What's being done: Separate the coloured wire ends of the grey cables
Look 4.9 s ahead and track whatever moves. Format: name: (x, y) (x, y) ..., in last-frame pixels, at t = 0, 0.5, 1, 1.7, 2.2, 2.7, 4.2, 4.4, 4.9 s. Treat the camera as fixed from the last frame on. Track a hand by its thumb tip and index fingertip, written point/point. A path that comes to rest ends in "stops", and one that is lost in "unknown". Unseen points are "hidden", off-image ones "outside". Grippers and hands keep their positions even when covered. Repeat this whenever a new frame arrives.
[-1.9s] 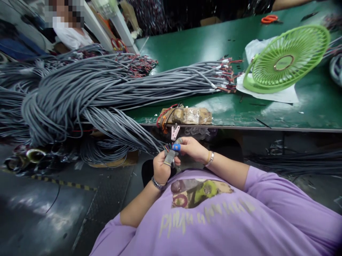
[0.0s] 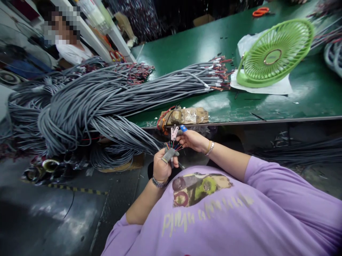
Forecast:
right hand: (178, 127)/(177, 136) (174, 123)/(170, 134) (175, 123)/(172, 134) (177, 123)/(169, 135) (176, 123)/(168, 133) (175, 123)/(170, 132) (175, 123)/(171, 135) (172, 131)/(173, 135) (175, 127)/(173, 135)

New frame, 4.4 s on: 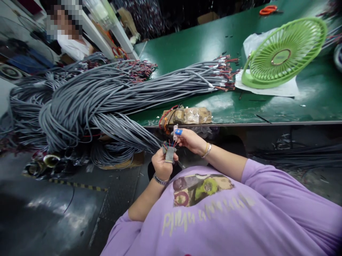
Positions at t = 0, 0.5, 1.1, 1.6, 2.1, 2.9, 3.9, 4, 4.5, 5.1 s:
right hand: (174, 130)/(175, 135) (177, 126)/(175, 134) (178, 122)/(173, 131) (177, 128)/(174, 133) (177, 124)/(172, 134) (179, 124)/(172, 130) (181, 122)/(173, 131) (183, 122)/(175, 132) (186, 127)/(182, 136) (178, 151)/(180, 149)

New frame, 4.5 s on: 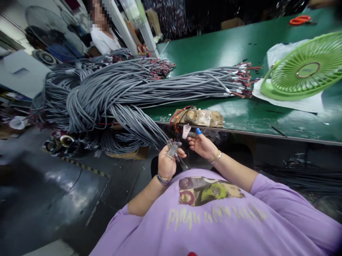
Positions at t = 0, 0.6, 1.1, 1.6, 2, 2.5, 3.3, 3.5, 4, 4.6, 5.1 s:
left hand: (176, 145)/(179, 146) (184, 150)/(184, 152) (188, 153)/(189, 157) (184, 149)/(186, 153) (182, 147)/(184, 152) (183, 151)/(185, 155) (178, 145)/(181, 149) (180, 142)/(183, 147) (183, 141)/(185, 146) (179, 145)/(181, 149) (182, 143)/(183, 149)
right hand: (196, 128)/(190, 136) (186, 149)/(187, 148) (186, 150)/(188, 149) (184, 146)/(186, 146) (185, 145)/(186, 146) (189, 138)/(191, 139) (188, 128)/(184, 136) (186, 128)/(186, 136) (189, 121)/(182, 130) (189, 124)/(182, 132) (187, 123)/(183, 131)

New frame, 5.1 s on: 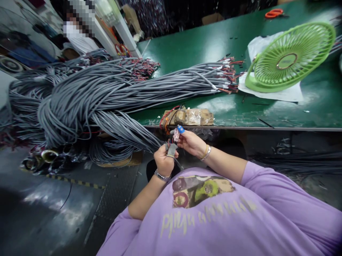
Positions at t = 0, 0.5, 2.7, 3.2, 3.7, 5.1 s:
grey cables with coloured wire ends: (134, 133) (134, 132) (153, 144) stops
left hand: (174, 147)/(176, 152) (172, 148)/(175, 152) (157, 111)/(156, 111) (158, 111)/(159, 111) (158, 111)/(159, 108) (145, 113)/(145, 104)

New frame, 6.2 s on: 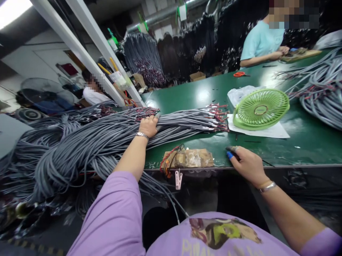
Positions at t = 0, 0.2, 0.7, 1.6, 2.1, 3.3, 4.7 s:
handful of grey cables with white sleeves and red tips: hidden hidden hidden hidden (165, 132) (92, 99) (150, 205)
left hand: (160, 126)/(158, 115) (161, 124)/(158, 114) (163, 146)/(162, 134) (159, 146)/(154, 140) (165, 145)/(166, 135) (113, 98)/(110, 103) (174, 212)/(171, 211)

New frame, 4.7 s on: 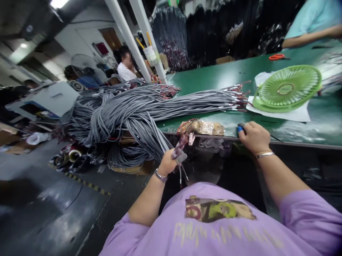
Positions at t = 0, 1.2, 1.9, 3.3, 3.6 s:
handful of grey cables with white sleeves and red tips: (168, 149) (170, 152) (145, 143) (167, 143) (139, 151)
left hand: (185, 157)/(182, 158) (182, 162)/(183, 150) (150, 139)/(153, 141) unknown
right hand: (240, 130)/(241, 128) (179, 158)/(183, 159) (177, 154)/(174, 152) (178, 154)/(179, 152) (184, 160)/(180, 158)

